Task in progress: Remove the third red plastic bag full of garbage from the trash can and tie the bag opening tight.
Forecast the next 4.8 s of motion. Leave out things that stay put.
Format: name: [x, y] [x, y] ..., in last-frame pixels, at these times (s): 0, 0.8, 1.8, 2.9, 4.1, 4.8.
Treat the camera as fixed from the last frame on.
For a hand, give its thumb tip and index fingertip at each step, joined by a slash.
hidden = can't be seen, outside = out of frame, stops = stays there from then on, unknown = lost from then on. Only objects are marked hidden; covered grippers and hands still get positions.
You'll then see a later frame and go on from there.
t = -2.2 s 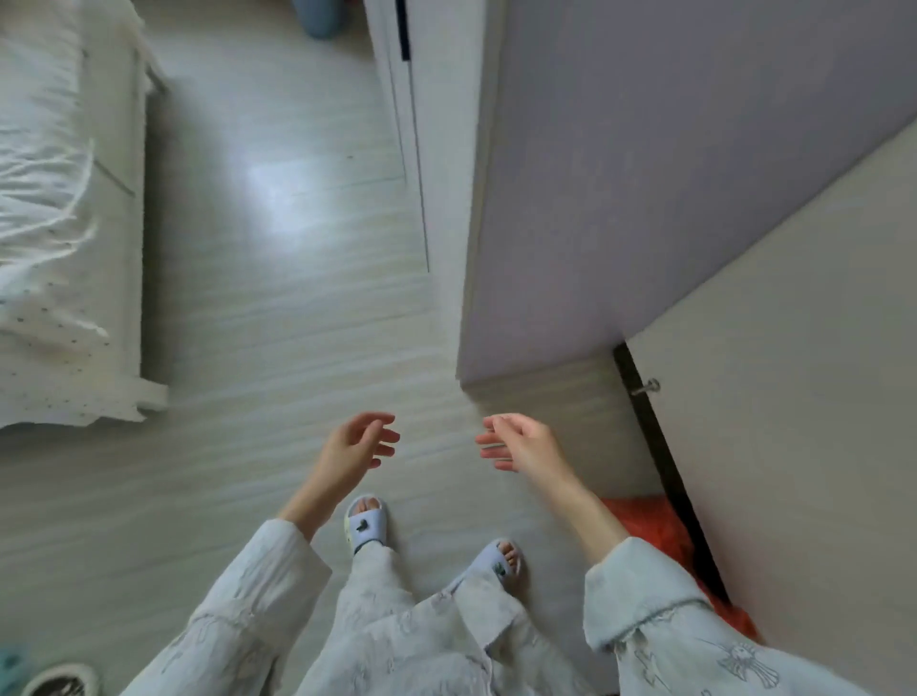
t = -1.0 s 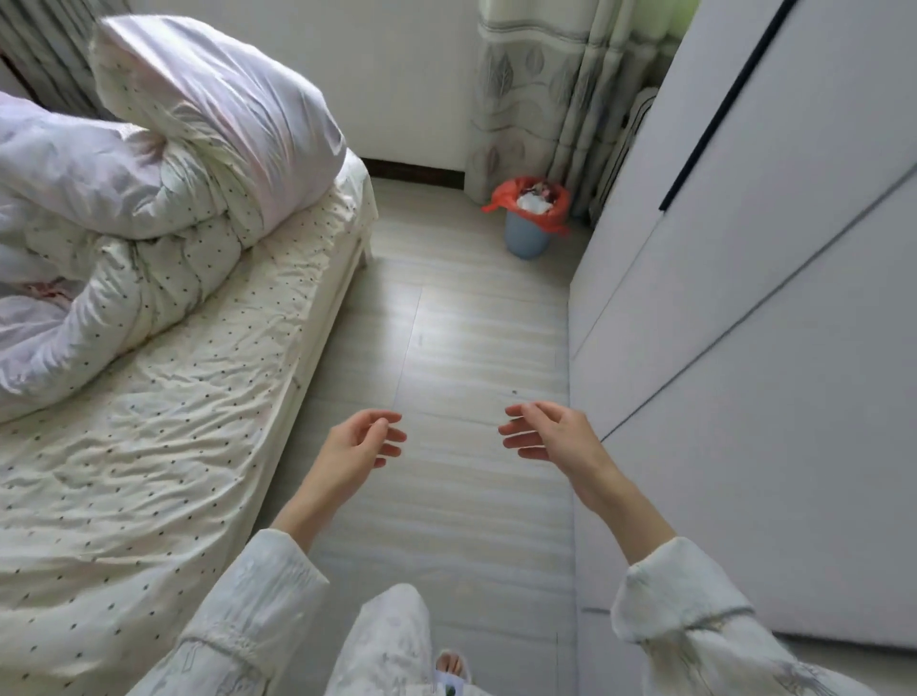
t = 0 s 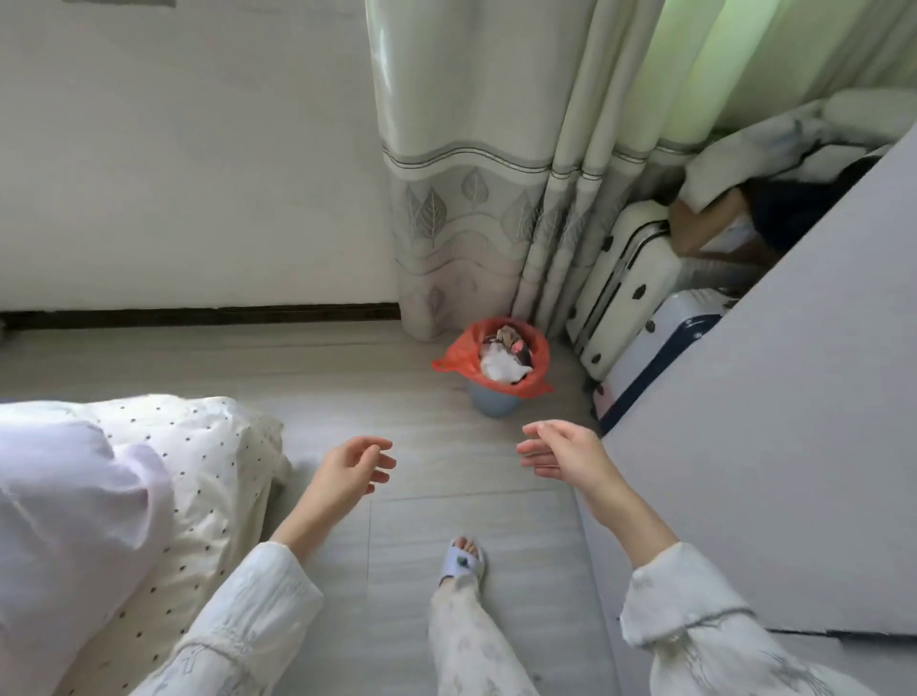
left hand: [375, 444]/[395, 444] [452, 360]/[462, 353] [477, 379]/[484, 374] [462, 361]/[471, 355] [464, 363]/[466, 355] [473, 317]/[475, 318]
right hand: [538, 425]/[520, 431] [519, 373]/[516, 378] [497, 394]/[504, 384] [523, 397]/[524, 386] [543, 373]/[540, 377] [533, 330]/[539, 338]

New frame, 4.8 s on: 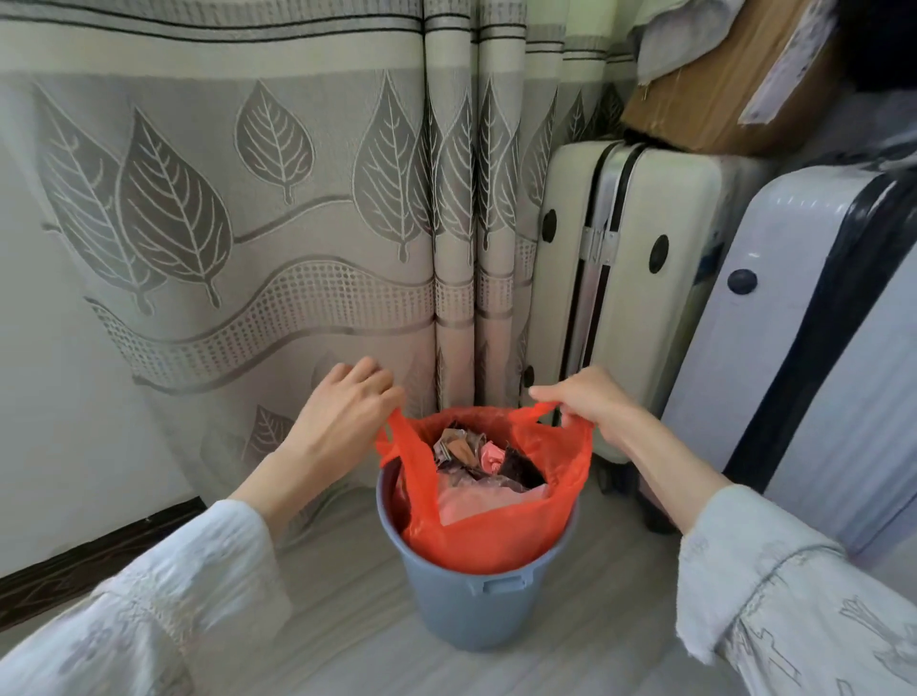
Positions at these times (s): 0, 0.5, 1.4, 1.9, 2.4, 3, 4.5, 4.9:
red plastic garbage bag: [484, 488] [474, 489] [474, 489] [475, 502] [478, 511] [493, 475] outside outside
left hand: [377, 418]/[380, 420] [375, 388]/[383, 362] [430, 459]/[346, 398] [427, 420]/[439, 426] [431, 443]/[426, 442] [407, 357]/[420, 365] [174, 641]/[177, 667] [201, 643]/[214, 674]
right hand: [529, 390]/[550, 400] [530, 344]/[517, 348] [505, 426]/[549, 366] [533, 377]/[505, 406] [519, 419]/[512, 441] [560, 318]/[544, 351] [283, 630]/[284, 632] [309, 632]/[296, 649]

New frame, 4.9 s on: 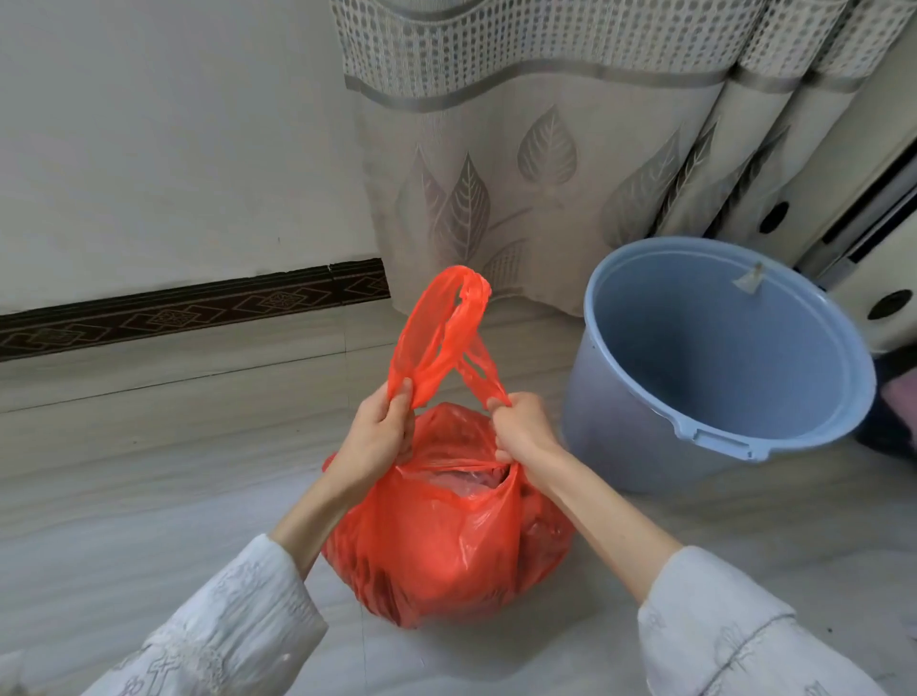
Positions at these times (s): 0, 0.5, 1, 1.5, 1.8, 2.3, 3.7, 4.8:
red plastic garbage bag: [449, 521] [448, 523] [455, 519] [450, 508] [448, 504] [447, 501] [468, 526] [471, 529]
left hand: [407, 377]/[419, 406] [461, 422]/[450, 453] [438, 413]/[425, 424] [410, 403]/[439, 394] [434, 403]/[450, 360] [372, 354]/[352, 346] [419, 444]/[426, 449] [422, 490]/[416, 495]
right hand: [492, 404]/[483, 414] [487, 364]/[457, 401] [468, 434]/[495, 457] [482, 405]/[479, 420] [479, 406]/[460, 388] [523, 357]/[490, 364] [595, 433]/[550, 438] [527, 421]/[511, 440]

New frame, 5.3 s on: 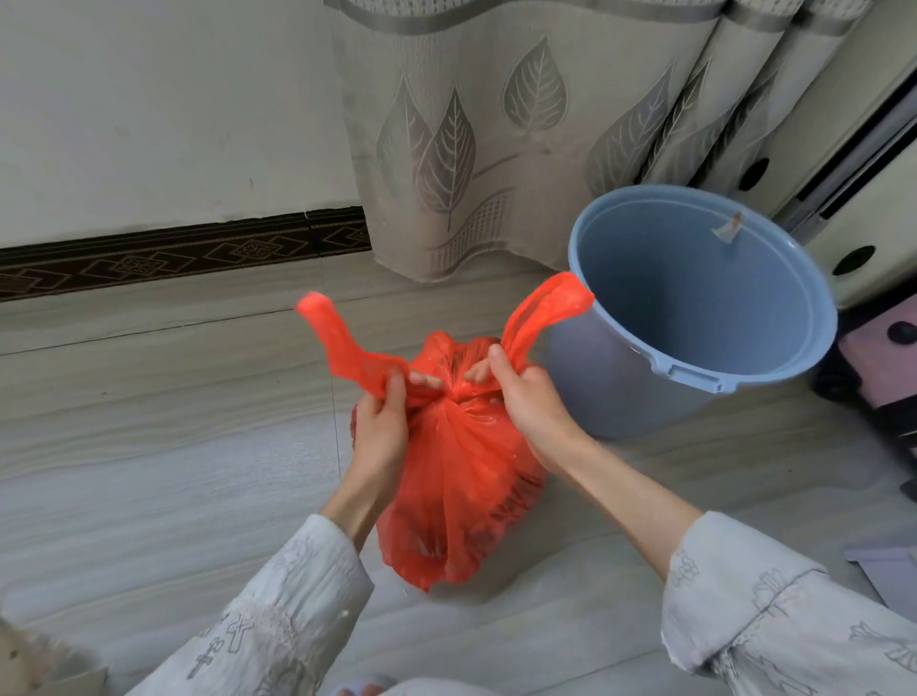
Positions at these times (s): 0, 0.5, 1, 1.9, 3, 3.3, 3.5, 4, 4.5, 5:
red plastic garbage bag: [453, 462] [448, 478] [473, 478] [460, 486] [468, 473] [475, 474] stops
left hand: [394, 364]/[426, 383] [368, 404]/[376, 392] [415, 374]/[426, 409] [434, 326]/[438, 330] [458, 388]/[456, 401] [468, 447]/[438, 429] [502, 411]/[500, 390] [501, 414]/[503, 406] [491, 407]/[489, 413] [496, 410]/[488, 409]
right hand: [491, 345]/[477, 379] [503, 387]/[524, 433] [504, 353]/[517, 396] [430, 403]/[439, 420] [485, 387]/[484, 400] [490, 392]/[486, 404] [498, 386]/[500, 404] [495, 408]/[497, 411] [488, 411]/[485, 395] [493, 407]/[487, 408]

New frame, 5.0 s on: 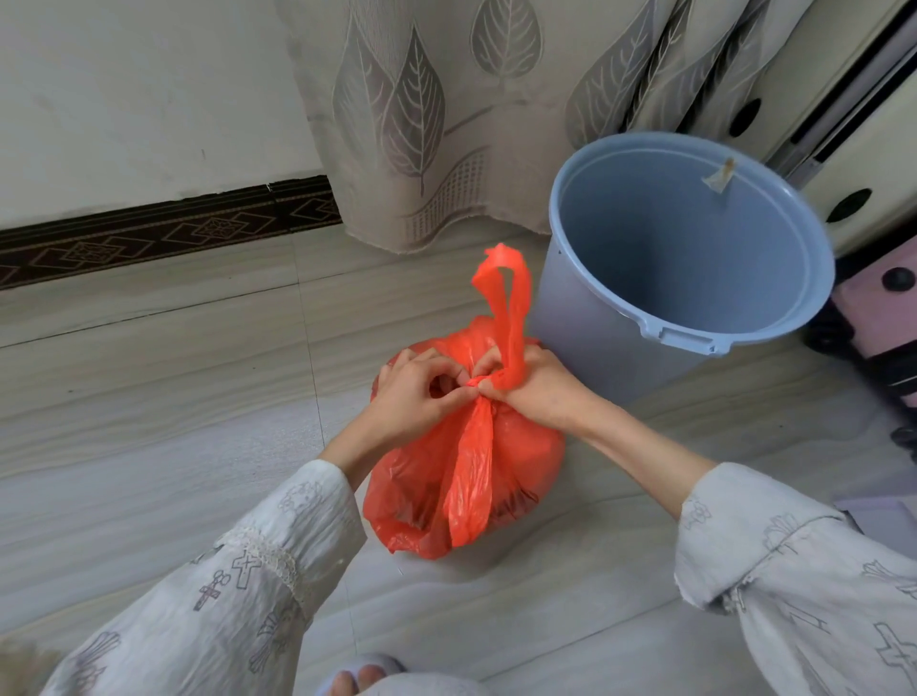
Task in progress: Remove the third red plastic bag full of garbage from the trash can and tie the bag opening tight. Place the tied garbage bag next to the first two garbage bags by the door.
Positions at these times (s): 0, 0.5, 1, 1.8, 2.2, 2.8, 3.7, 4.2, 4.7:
left hand: [480, 386]/[472, 385] [479, 387]/[475, 392] [463, 382]/[460, 390] [444, 378]/[450, 367] [457, 375]/[443, 389] [402, 406]/[389, 424] unknown
right hand: [476, 383]/[470, 385] [483, 395]/[474, 383] [466, 376]/[471, 374] [463, 370]/[464, 365] [481, 367]/[477, 361] [472, 359]/[488, 363] unknown

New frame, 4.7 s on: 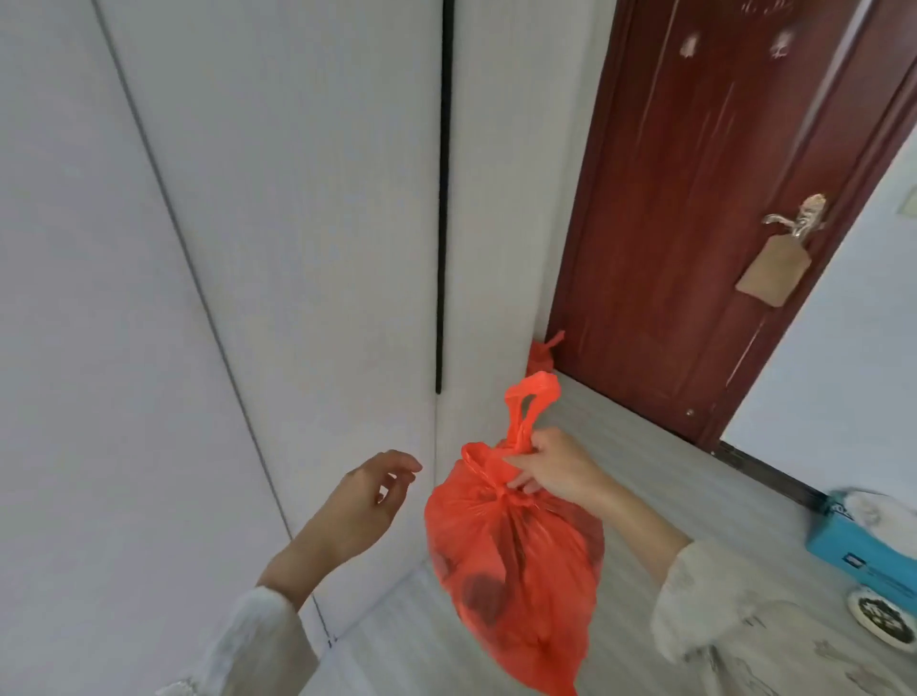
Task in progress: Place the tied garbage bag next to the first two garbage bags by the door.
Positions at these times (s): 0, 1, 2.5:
red plastic garbage bag: [516, 560] [644, 327] [490, 368]
left hand: [401, 475]/[421, 470] [598, 305]/[610, 295] [488, 360]/[488, 359]
right hand: [501, 454]/[498, 456] [643, 296]/[639, 301] [490, 361]/[492, 368]

